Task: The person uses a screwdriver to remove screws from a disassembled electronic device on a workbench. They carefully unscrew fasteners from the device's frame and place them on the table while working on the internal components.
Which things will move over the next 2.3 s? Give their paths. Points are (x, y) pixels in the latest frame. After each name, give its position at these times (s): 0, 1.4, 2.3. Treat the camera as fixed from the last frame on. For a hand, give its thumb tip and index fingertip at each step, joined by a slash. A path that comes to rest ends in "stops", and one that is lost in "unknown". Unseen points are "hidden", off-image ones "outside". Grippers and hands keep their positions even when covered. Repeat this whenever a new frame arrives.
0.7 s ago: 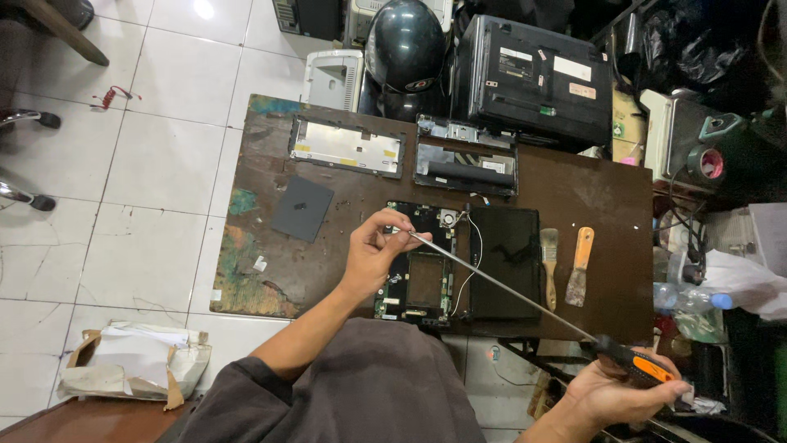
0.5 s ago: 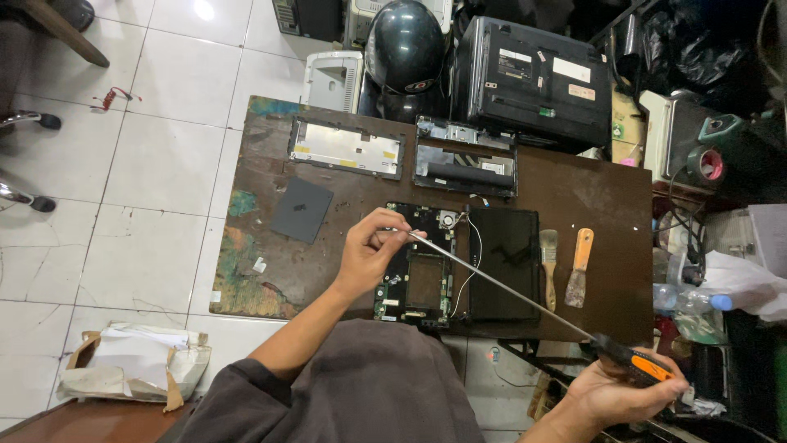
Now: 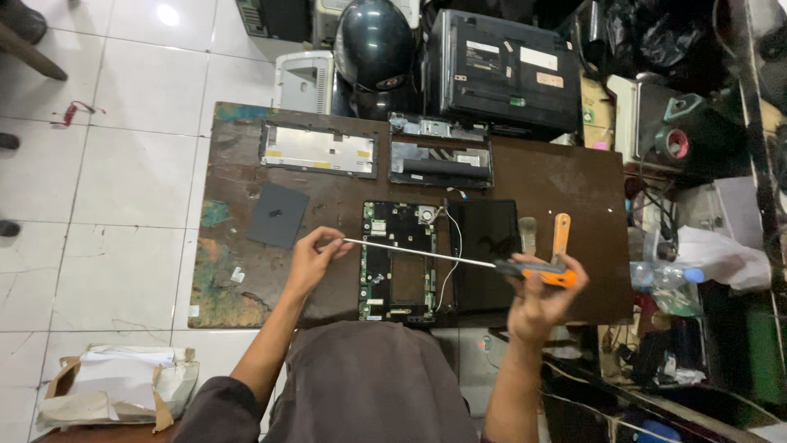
long screwdriver with black and orange handle: (482, 265) (476, 280) (500, 283)
left hand: (341, 241)/(344, 236) (360, 258)/(362, 255) (368, 248)/(372, 243)
right hand: (537, 273)/(569, 261) (498, 293)/(521, 275) (534, 296)/(563, 283)

